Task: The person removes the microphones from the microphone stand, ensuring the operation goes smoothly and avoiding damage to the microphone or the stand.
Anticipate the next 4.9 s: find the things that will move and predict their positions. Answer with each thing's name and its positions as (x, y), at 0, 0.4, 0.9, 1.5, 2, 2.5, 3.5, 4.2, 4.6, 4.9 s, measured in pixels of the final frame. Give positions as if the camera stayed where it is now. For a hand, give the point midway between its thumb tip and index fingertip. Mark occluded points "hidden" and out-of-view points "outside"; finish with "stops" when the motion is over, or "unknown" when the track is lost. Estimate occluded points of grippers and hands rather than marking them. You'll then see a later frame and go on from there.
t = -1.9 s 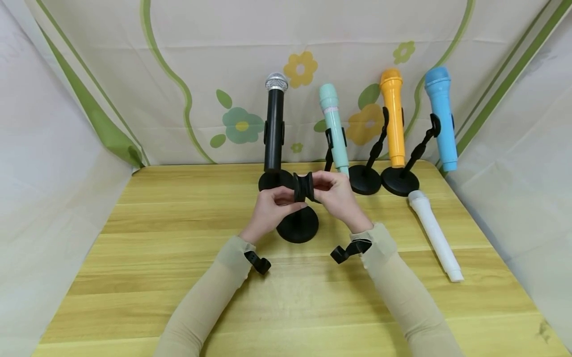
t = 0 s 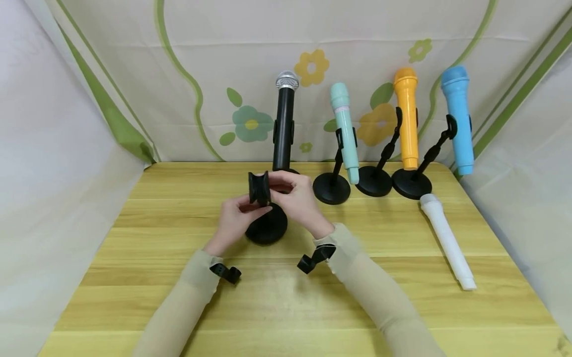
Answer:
black microphone stand: (264, 209) (242, 196) (230, 179) (226, 167) stops
left hand: (268, 204) (246, 192) (233, 174) (230, 162) (228, 160) (225, 169) (257, 188) (273, 178) (280, 169) (285, 166)
right hand: (259, 182) (238, 170) (224, 154) (223, 148) (223, 151) (240, 163) (292, 177) (292, 156) (286, 141) (287, 138)

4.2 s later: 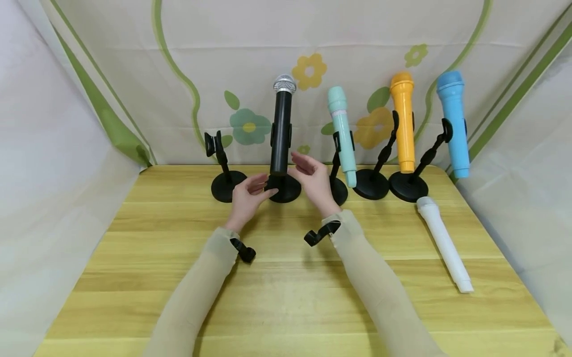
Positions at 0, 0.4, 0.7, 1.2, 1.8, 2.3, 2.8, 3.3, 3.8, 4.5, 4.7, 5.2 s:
black microphone stand: (282, 175) (282, 175) (283, 175) (284, 174) (286, 178) (291, 196) (300, 213) (299, 219) stops
black microphone with silver head: (282, 125) (282, 125) (282, 125) (281, 125) (283, 127) (290, 146) (305, 174) (306, 183) stops
left hand: (270, 181) (277, 172) (282, 169) (284, 168) (283, 171) (290, 189) (302, 214) (303, 220) stops
right hand: (290, 159) (284, 144) (285, 140) (285, 139) (286, 144) (292, 166) (305, 190) (306, 199) (310, 196) (321, 170) (313, 169) (306, 168)

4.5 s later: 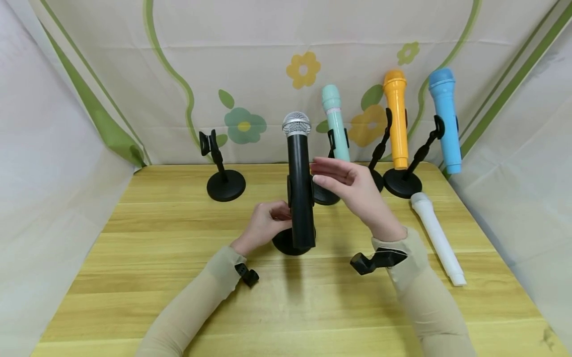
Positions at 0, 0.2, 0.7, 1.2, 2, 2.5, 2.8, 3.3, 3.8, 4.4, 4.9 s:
black microphone with silver head: (300, 179) (300, 180) (300, 180) (300, 178) (299, 165) (300, 159) stops
right hand: (315, 167) (307, 166) (301, 166) (300, 163) (299, 150) (299, 144) (299, 140) (299, 142) (303, 153) stops

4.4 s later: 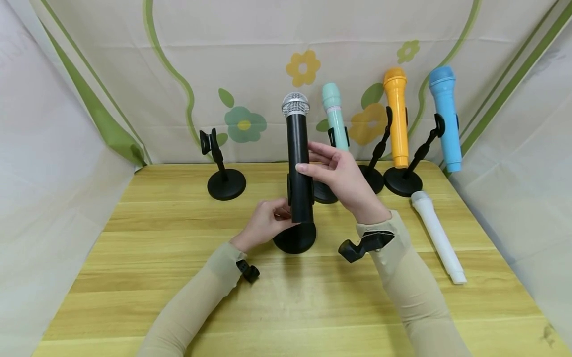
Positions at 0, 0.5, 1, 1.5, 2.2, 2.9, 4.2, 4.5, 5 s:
black microphone with silver head: (299, 158) (299, 155) (299, 146) (299, 142) (298, 138) (298, 132) (299, 125) (299, 122) (300, 118)
right hand: (302, 153) (302, 149) (301, 143) (302, 139) (301, 133) (301, 127) (302, 118) (302, 115) (303, 111)

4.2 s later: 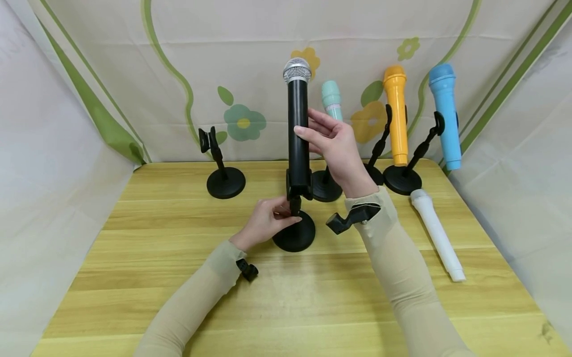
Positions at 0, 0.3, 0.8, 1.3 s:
black microphone with silver head: (299, 123) (299, 120) (299, 117) (306, 102)
right hand: (302, 116) (302, 113) (302, 109) (309, 96)

